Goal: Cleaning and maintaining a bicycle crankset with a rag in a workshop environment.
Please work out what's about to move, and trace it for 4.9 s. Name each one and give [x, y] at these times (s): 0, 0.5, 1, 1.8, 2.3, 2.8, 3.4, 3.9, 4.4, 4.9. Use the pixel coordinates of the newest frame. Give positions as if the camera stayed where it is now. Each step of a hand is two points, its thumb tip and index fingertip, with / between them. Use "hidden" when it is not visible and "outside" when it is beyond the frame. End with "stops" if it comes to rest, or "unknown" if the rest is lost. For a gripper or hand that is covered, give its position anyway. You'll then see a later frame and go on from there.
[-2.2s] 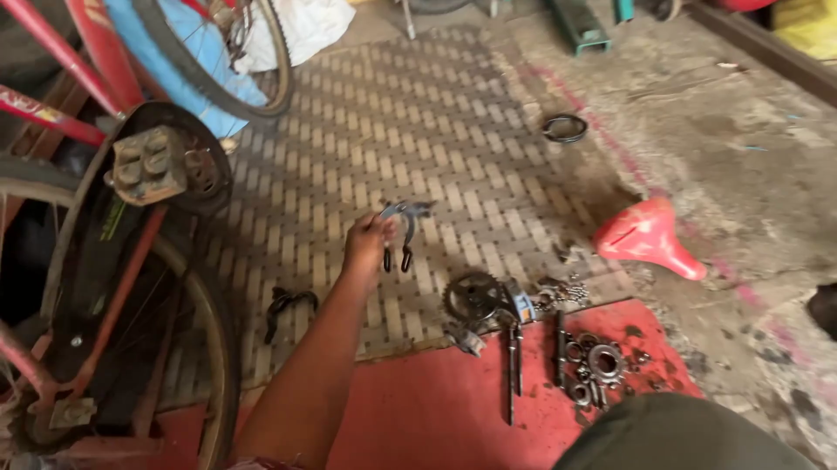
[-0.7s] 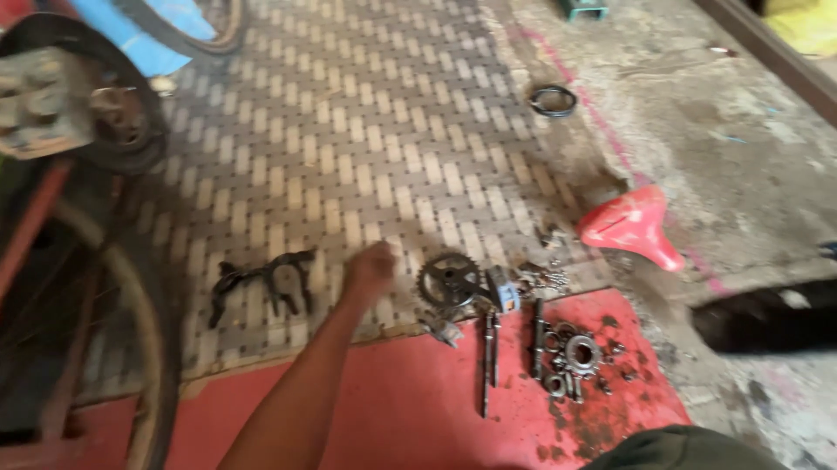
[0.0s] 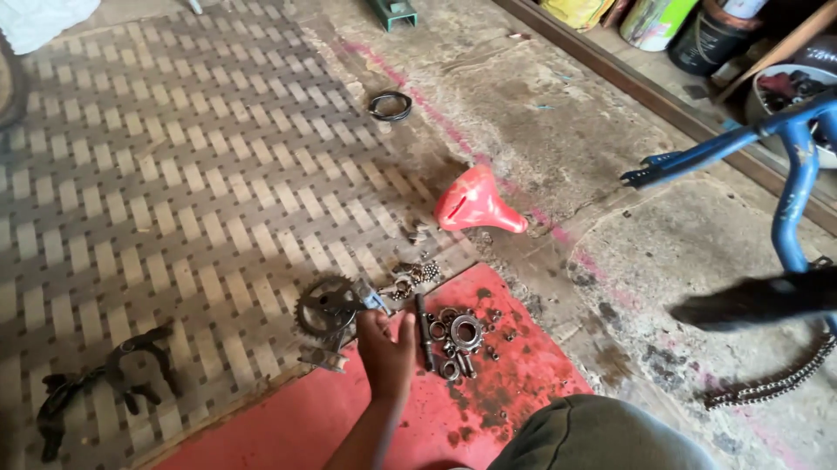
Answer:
crankset with blue pedal: [339, 305] [348, 314] [376, 147] outside outside outside outside outside outside outside
left hand: [417, 316]/[387, 316] [406, 290]/[376, 286] [359, 137]/[356, 152] outside outside outside outside outside outside outside

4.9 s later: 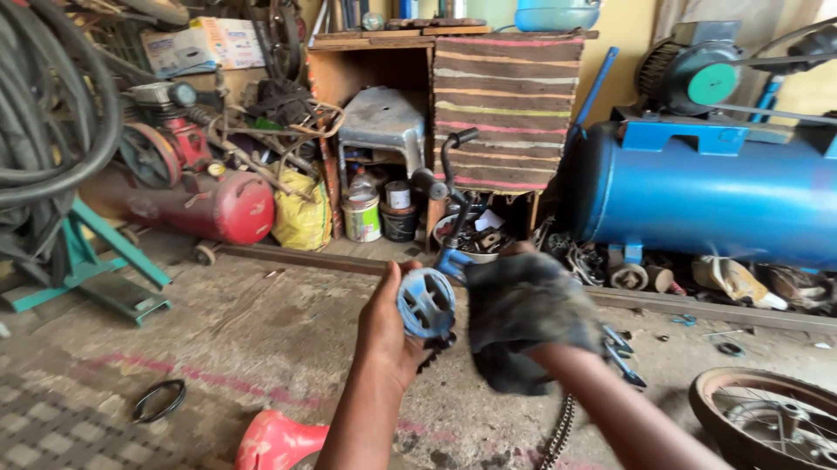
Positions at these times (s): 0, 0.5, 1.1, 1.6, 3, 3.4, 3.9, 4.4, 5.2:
crankset with blue pedal: [430, 313] [429, 320] [429, 328] hidden [423, 278] [390, 316] [424, 320] [425, 304] [408, 317]
dark greasy rag: [527, 317] [493, 339] [496, 337] [494, 346] [469, 353] [484, 366] [507, 327] [481, 374] [470, 342]
left hand: [386, 264]/[415, 269] [426, 275]/[450, 276] [373, 273]/[404, 287] [407, 267]/[433, 297] [378, 263]/[417, 262] [347, 262]/[381, 262] [400, 260]/[409, 257] [374, 245]/[388, 246] [393, 300]/[413, 308]
right hand: [490, 325]/[478, 280] [453, 318]/[450, 299] [479, 333]/[473, 317] [449, 357]/[439, 320] [418, 353]/[416, 308] [480, 353]/[477, 332] [490, 321]/[485, 313] [514, 359]/[507, 346] [437, 336]/[423, 309]

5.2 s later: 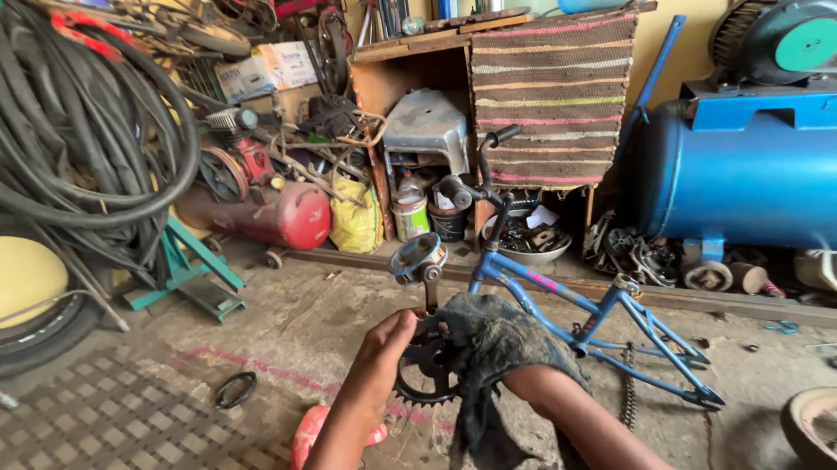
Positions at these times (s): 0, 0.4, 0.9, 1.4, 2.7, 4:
crankset with blue pedal: [428, 326] [405, 338] [409, 333] [422, 328] [400, 307] [402, 304]
dark greasy rag: [497, 352] [501, 345] [617, 414] [598, 319] [437, 386] [414, 431]
left hand: [410, 310]/[435, 317] [379, 307]/[407, 312] [394, 299]/[415, 325] [395, 293]/[420, 308] [377, 294]/[410, 288] [380, 296]/[413, 306]
right hand: [461, 346]/[450, 317] [529, 351]/[510, 335] [603, 326]/[601, 322] [607, 299]/[620, 235] [432, 316]/[445, 276] [402, 400]/[386, 338]

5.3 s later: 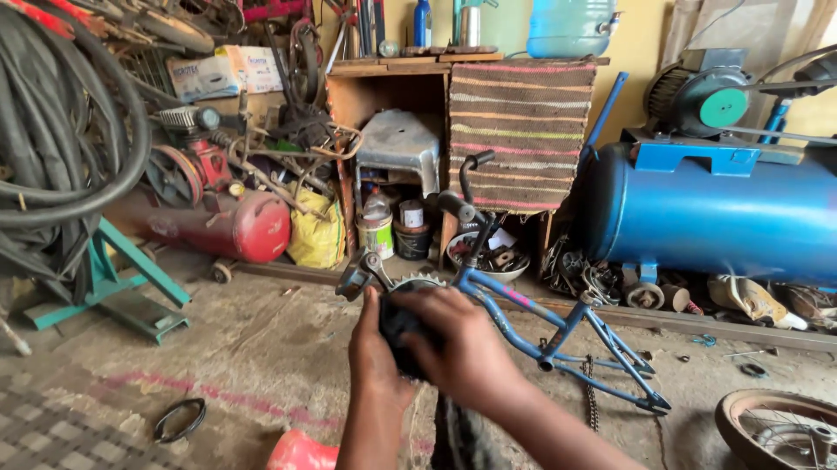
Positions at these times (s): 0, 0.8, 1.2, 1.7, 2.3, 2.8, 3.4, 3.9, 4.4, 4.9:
crankset with blue pedal: [387, 287] [391, 283] [392, 283] [397, 310] [393, 297] [401, 299] [387, 293] [396, 298] [386, 295] [387, 298]
dark greasy rag: [438, 385] [468, 420] [446, 419] [459, 421] [449, 411] [455, 377] [452, 394] [468, 368] [454, 424] [495, 376]
left hand: [364, 290]/[399, 288] [376, 296]/[416, 291] [361, 298]/[405, 290] [352, 296]/[390, 295] [366, 284]/[394, 288] [379, 286]/[401, 287] [360, 284]/[376, 269] [356, 283]/[386, 278] [343, 291]/[372, 282] [336, 284]/[368, 276]
right hand: [414, 334]/[402, 293] [408, 305]/[409, 294] [409, 312]/[407, 295] [433, 380]/[417, 366] [424, 321]/[419, 302] [436, 279]/[437, 263] [450, 317]/[456, 306] [466, 263]/[481, 256] [429, 332]/[413, 302] [492, 291]/[482, 271]

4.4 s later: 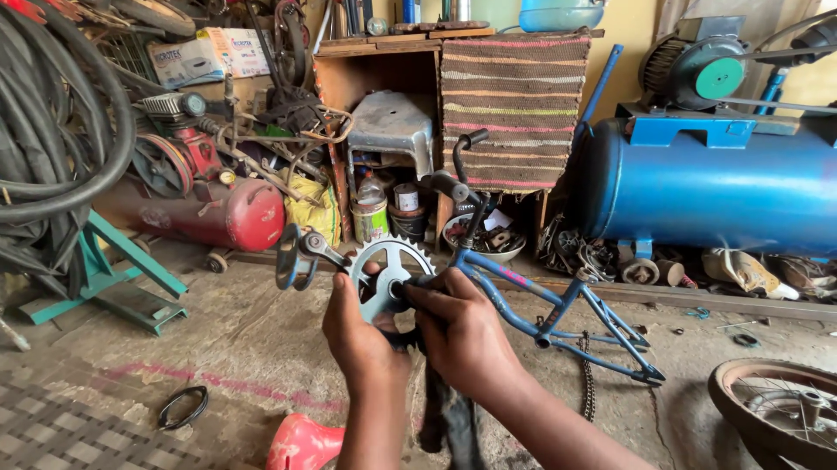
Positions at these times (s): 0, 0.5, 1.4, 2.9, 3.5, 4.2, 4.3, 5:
crankset with blue pedal: [381, 281] [381, 283] [374, 281] [415, 273] [412, 278] [393, 278] [394, 283] [409, 283]
dark greasy rag: [450, 405] [491, 357] [461, 366] [436, 327] [437, 358] [425, 343] [441, 344] [482, 367]
left hand: [337, 278]/[366, 268] [330, 271]/[362, 262] [338, 277]/[353, 253] [374, 275]/[412, 272] [371, 276]/[413, 274] [354, 273]/[387, 268] [352, 274]/[387, 269] [377, 268]/[404, 264]
right hand: [424, 316]/[407, 287] [486, 273]/[476, 254] [493, 297]/[485, 274] [425, 379]/[404, 320] [435, 375]/[398, 317] [417, 369]/[407, 314] [424, 395]/[404, 337] [463, 289]/[458, 262]

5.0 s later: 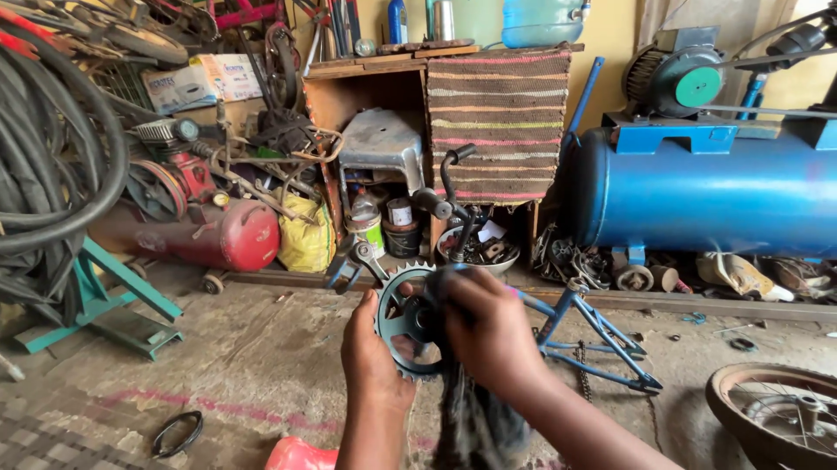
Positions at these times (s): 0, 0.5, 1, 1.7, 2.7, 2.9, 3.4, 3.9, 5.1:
crankset with blue pedal: [399, 307] [395, 302] [394, 294] [387, 288] [395, 309] [380, 304] [374, 310] stops
dark greasy rag: [471, 392] [446, 394] [440, 395] [420, 405] [429, 395] [464, 394] [485, 373] [462, 392] [417, 322]
left hand: [367, 293]/[394, 288] [376, 296]/[403, 284] [376, 300]/[380, 266] [350, 293]/[360, 258] [333, 300]/[384, 278] [307, 312]/[368, 281] [299, 327]/[371, 264] [300, 324]/[375, 266] [307, 315]/[374, 262]
right hand: [451, 313]/[445, 287] [446, 322]/[427, 287] [453, 393]/[439, 357] [448, 407]/[414, 368] [436, 392]/[423, 362] [477, 350]/[483, 312] [459, 305]/[434, 257] [449, 321]/[403, 286] [397, 367]/[414, 296]

